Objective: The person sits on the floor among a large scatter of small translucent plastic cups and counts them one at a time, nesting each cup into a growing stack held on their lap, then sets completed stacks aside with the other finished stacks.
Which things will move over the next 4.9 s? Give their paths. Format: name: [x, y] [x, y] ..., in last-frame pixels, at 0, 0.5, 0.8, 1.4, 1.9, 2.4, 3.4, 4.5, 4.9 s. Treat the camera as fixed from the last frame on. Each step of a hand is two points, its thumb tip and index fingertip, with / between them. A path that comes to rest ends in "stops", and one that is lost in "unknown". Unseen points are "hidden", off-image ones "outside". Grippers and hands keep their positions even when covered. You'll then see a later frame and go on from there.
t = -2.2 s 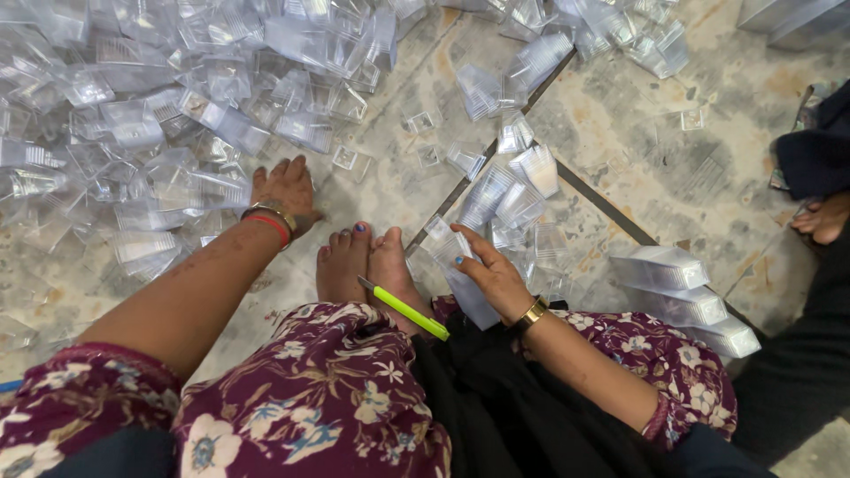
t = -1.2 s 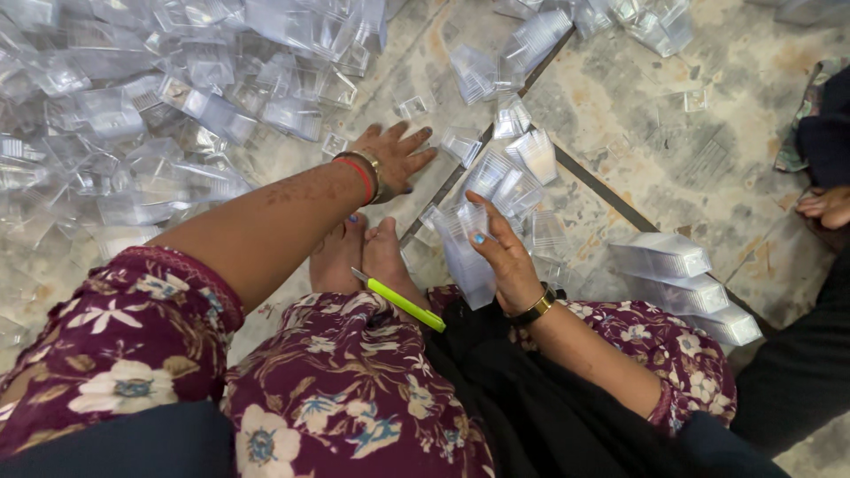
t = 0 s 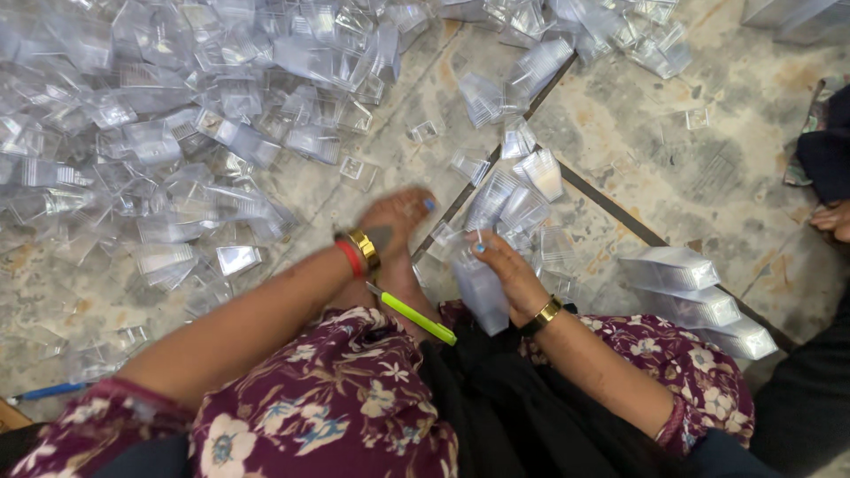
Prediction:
small clear plastic cup: [356, 170] [349, 191] [376, 190] hidden hidden hidden hidden hidden hidden
small clear plastic cup: [424, 131] [424, 131] [424, 131] [424, 131] [431, 162] [468, 229] hidden hidden hidden
left hand: [429, 215]/[432, 203] [351, 247]/[349, 209] [389, 205]/[381, 197] [430, 180]/[420, 150] [425, 177]/[422, 162] [457, 234]/[469, 219] [418, 230]/[438, 217] [419, 300]/[441, 263] [435, 302]/[427, 220]
right hand: [478, 250]/[467, 240] [477, 253]/[463, 246] [470, 255]/[464, 241] [490, 243]/[480, 226] [483, 245]/[482, 229] [474, 260]/[466, 239] [466, 258]/[464, 236] [475, 256]/[457, 236] [504, 229]/[468, 210]

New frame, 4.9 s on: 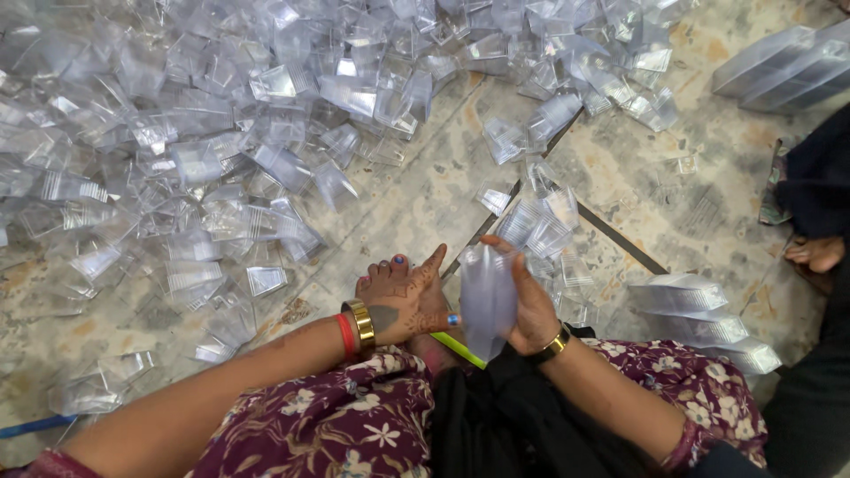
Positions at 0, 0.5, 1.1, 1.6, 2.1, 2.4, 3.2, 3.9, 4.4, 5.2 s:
stack of translucent plastic cups: [486, 300] [449, 332] [436, 291] [402, 296] [415, 306] [427, 295] [441, 324] [432, 349] [437, 357] [437, 341]
neon green utility knife: [456, 348] [456, 348] [456, 348] [436, 334] [438, 333] [479, 296] [543, 284] [521, 314] [507, 331] [519, 336]
left hand: [452, 330]/[441, 251] [443, 358]/[440, 259] [431, 275]/[415, 228] [388, 254]/[410, 251] [418, 276]/[423, 243] [427, 300]/[427, 240] [453, 315]/[465, 270] [443, 339]/[464, 304] [453, 353]/[473, 311] [447, 326]/[466, 292]
right hand: [523, 259]/[484, 241] [494, 290]/[462, 261] [454, 335]/[452, 287] [429, 342]/[433, 330] [425, 342]/[426, 322] [473, 281]/[467, 278] [519, 296]/[503, 292] [502, 380]/[490, 323] [476, 389]/[488, 333] [485, 363]/[496, 333]

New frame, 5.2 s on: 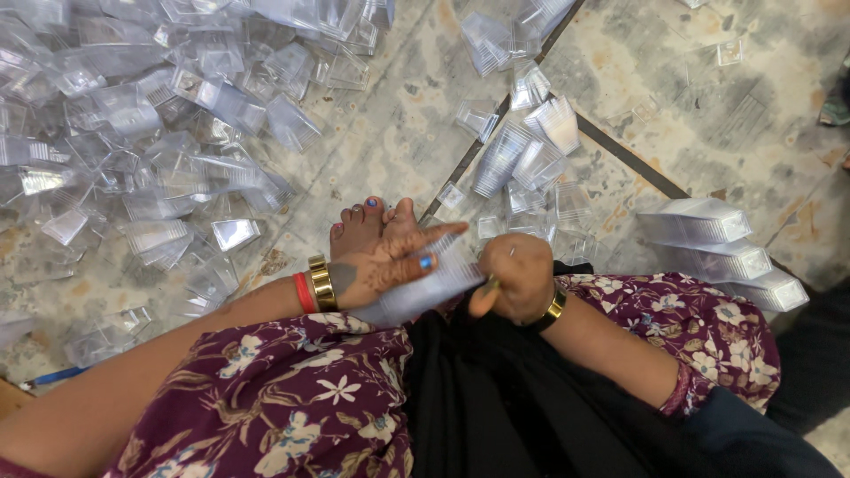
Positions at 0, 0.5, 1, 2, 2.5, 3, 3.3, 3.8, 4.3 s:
stack of translucent plastic cups: [422, 281] [394, 247] [387, 246] [398, 232] [395, 214] [350, 190] [349, 189] [436, 207] [387, 187]
neon green utility knife: [491, 281] [452, 241] [450, 244] [482, 258] [482, 258] hidden hidden hidden hidden
small clear plastic cup: hidden hidden hidden hidden hidden [434, 258] [437, 247] [457, 268] [448, 275]
left hand: [430, 267]/[453, 228] [372, 201]/[401, 188] [359, 192]/[405, 179] [409, 239]/[379, 162] [410, 239]/[356, 144] [368, 205]/[304, 151] [372, 207]/[302, 148] [435, 258]/[387, 139] [390, 228]/[333, 125]
right hand: [468, 304]/[486, 269] [449, 255]/[450, 219] [459, 262]/[451, 224] [421, 295]/[418, 268] [423, 279]/[426, 236] [432, 286]/[443, 230] [445, 263]/[425, 212] [485, 228]/[432, 244] [471, 244]/[424, 232]

